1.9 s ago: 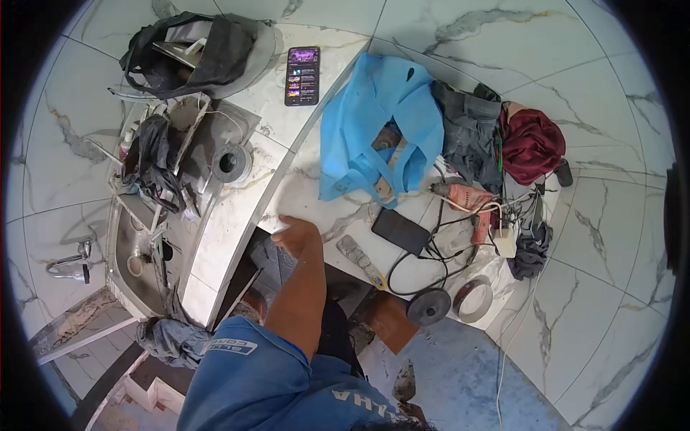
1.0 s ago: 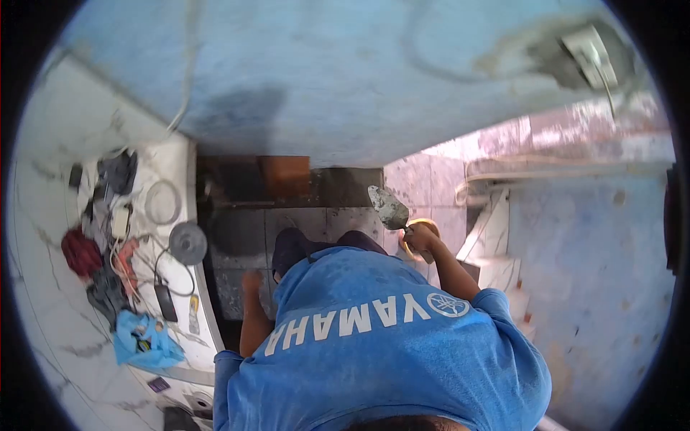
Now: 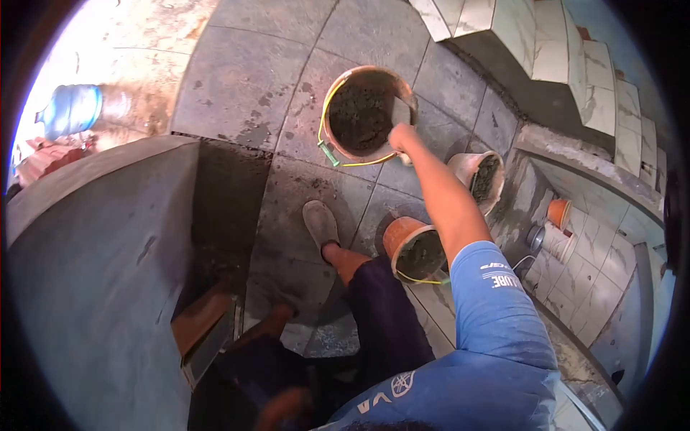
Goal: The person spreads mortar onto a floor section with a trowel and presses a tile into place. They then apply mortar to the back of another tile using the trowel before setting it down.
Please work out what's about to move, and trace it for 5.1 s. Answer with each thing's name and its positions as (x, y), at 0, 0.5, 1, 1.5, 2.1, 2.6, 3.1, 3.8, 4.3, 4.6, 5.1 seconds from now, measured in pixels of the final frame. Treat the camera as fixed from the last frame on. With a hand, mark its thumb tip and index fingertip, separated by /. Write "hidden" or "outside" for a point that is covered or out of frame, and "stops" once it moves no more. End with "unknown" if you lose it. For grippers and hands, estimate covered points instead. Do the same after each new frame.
wooden-handled trowel: (401, 121) (370, 139) (364, 148) (370, 151) (225, 218) (220, 212) (223, 208) (240, 243) (239, 246) (241, 221) (200, 223)
left hand: (306, 410)/(310, 409) (340, 140)/(325, 113) (339, 145)/(322, 116) (235, 268)/(227, 251) (266, 289)/(258, 284) stops
right hand: (391, 144)/(396, 145) (365, 149)/(372, 152) (371, 153)/(369, 155) (388, 171)/(385, 166) (238, 229)/(243, 223) (233, 215)/(240, 205) (229, 211)/(237, 217) (246, 245)/(257, 240) (252, 253)/(257, 242) (255, 231)/(261, 220) (207, 215)/(208, 206)

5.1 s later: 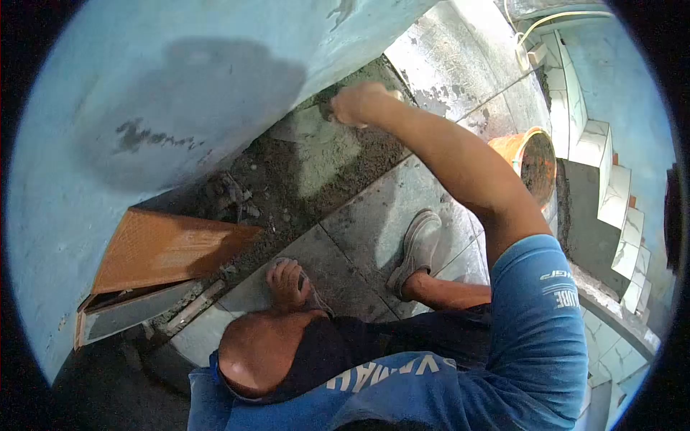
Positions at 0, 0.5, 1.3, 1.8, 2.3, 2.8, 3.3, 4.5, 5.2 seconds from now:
wooden-handled trowel: (315, 122) (413, 75) (397, 110) (348, 171) (342, 174) (321, 219) (413, 137) (362, 159) (561, 183)
left hand: (304, 278)/(301, 268) (305, 279)/(300, 267) (304, 278)/(300, 268) (306, 278)/(300, 266) (306, 278)/(300, 267) (305, 277)/(299, 266) (305, 276)/(300, 266) (316, 269)/(313, 258) (273, 225)/(271, 211)
right hand: (344, 118)/(349, 113) (425, 68)/(438, 71) (409, 125)/(405, 117) (371, 194)/(378, 193) (365, 202)/(373, 197) (340, 242)/(349, 240) (420, 166)/(427, 169) (382, 191)/(392, 180) (582, 230)/(582, 221)

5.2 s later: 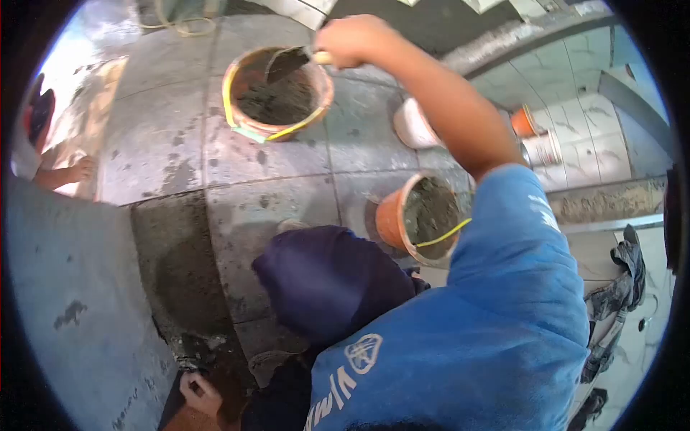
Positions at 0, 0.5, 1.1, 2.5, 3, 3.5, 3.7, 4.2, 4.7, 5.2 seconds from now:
wooden-handled trowel: (296, 60) (299, 101) (301, 100) (301, 100) (301, 100) (301, 100) (301, 100) (292, 97) (327, 92) (467, 146)
terracotta-backed tile: (210, 422) (210, 422) (207, 424) (242, 264) (274, 237) (285, 233) (286, 228) (289, 216) (293, 202) (294, 196)
left hand: (194, 377)/(187, 373) (157, 405)/(152, 405) outside (214, 319)/(213, 306) (248, 265)/(251, 263) (251, 253)/(254, 256) (256, 247)/(255, 254) (264, 240)/(258, 252) (271, 178)/(248, 164) (374, 187)/(365, 179)
right hand: (342, 65)/(334, 58) (284, 88)/(279, 72) (195, 428)/(174, 412) (181, 283)/(169, 265) (228, 234)/(217, 222) (235, 220)/(227, 209) (232, 211)/(225, 193) (307, 106)/(308, 101) (354, 108)/(360, 102) (474, 169)/(480, 171)

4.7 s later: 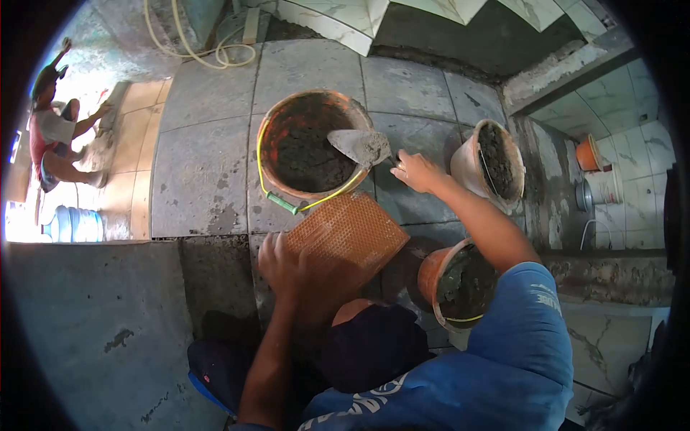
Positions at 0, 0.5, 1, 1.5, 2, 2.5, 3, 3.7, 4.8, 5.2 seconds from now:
wooden-handled trowel: (369, 149) (519, 217) (531, 288) (506, 287) (463, 279) (463, 271) (484, 235) (462, 260) (448, 281) (467, 279)
orange bucket with yellow handle and wet mortar: (460, 282) (460, 282) (482, 272) (476, 273) (470, 272) (469, 244) (464, 234) (466, 246) (466, 248) (465, 262)
left hand: (303, 248)/(279, 235) (409, 263)/(402, 251) (455, 263)/(450, 262) (445, 253)/(451, 244) (444, 260)/(439, 255) (437, 247)/(440, 226) (426, 244)/(427, 223) (435, 251)/(442, 228) (447, 259)/(450, 238) (445, 259)/(444, 247)
right hand: (397, 170)/(405, 160) (521, 247)/(528, 247) (510, 307)/(513, 313) (501, 288)/(504, 294) (468, 303)/(471, 302) (467, 306)/(473, 307) (475, 267)/(480, 271) (461, 283)/(470, 284) (450, 283)/(446, 292) (465, 302)/(464, 309)

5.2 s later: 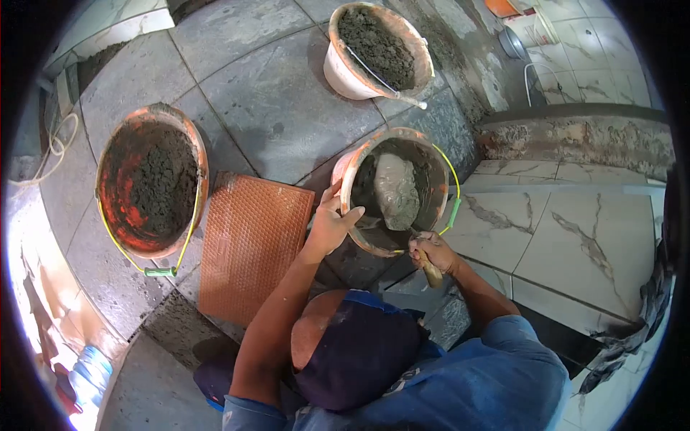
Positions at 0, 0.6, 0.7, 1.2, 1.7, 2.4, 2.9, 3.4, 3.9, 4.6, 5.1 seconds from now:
wooden-handled trowel: (403, 213) (413, 212) (416, 213) (413, 214) (407, 213) (388, 224) (269, 268) (286, 260) (285, 290) (231, 331) (212, 221)
terracotta-backed tile: (253, 247) (253, 247) (253, 247) (255, 255) (254, 257) (246, 267) (241, 279) (241, 282) (231, 332) (190, 395) (150, 290)
left hand: (360, 211)/(353, 194) (283, 254)/(274, 253) (238, 279)/(234, 282) (209, 316)/(225, 319) (215, 310)/(223, 298) (228, 312)/(228, 299) (223, 316)/(228, 301) (234, 319)/(234, 302) (237, 365)/(231, 347) (222, 422)/(205, 406) (165, 340)/(155, 316)
right hand: (412, 242)/(414, 249) (422, 242)/(426, 249) (422, 243)/(425, 249) (424, 249)/(427, 256) (420, 242)/(421, 249) (407, 259)/(408, 263) (303, 278)/(312, 265) (312, 274)/(311, 260) (299, 288)/(294, 281) (245, 320)/(231, 318) (240, 236)/(238, 223)

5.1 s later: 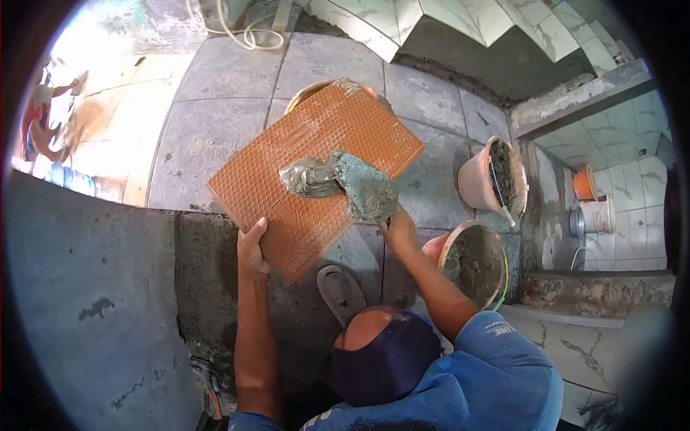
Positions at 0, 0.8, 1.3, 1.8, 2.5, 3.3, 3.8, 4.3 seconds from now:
wooden-handled trowel: (369, 192) (406, 256) (388, 161) (381, 151) (400, 108) (364, 153) (349, 154) (364, 139)
terracotta-backed tile: (315, 176) (327, 165) (334, 155) (335, 155) (337, 154) (333, 153) stops
left hand: (263, 219)/(264, 201) (274, 200)/(274, 190) (282, 184)/(286, 176) (277, 185)/(284, 179) (270, 187)/(281, 180) (256, 194)/(277, 177) stops
right hand: (380, 216)/(385, 208) (399, 285)/(406, 272) (425, 178)/(437, 169) (406, 147)/(417, 160) (414, 112)/(423, 126) (385, 162)/(397, 176) (371, 170)/(385, 171) (381, 147)/(392, 160)

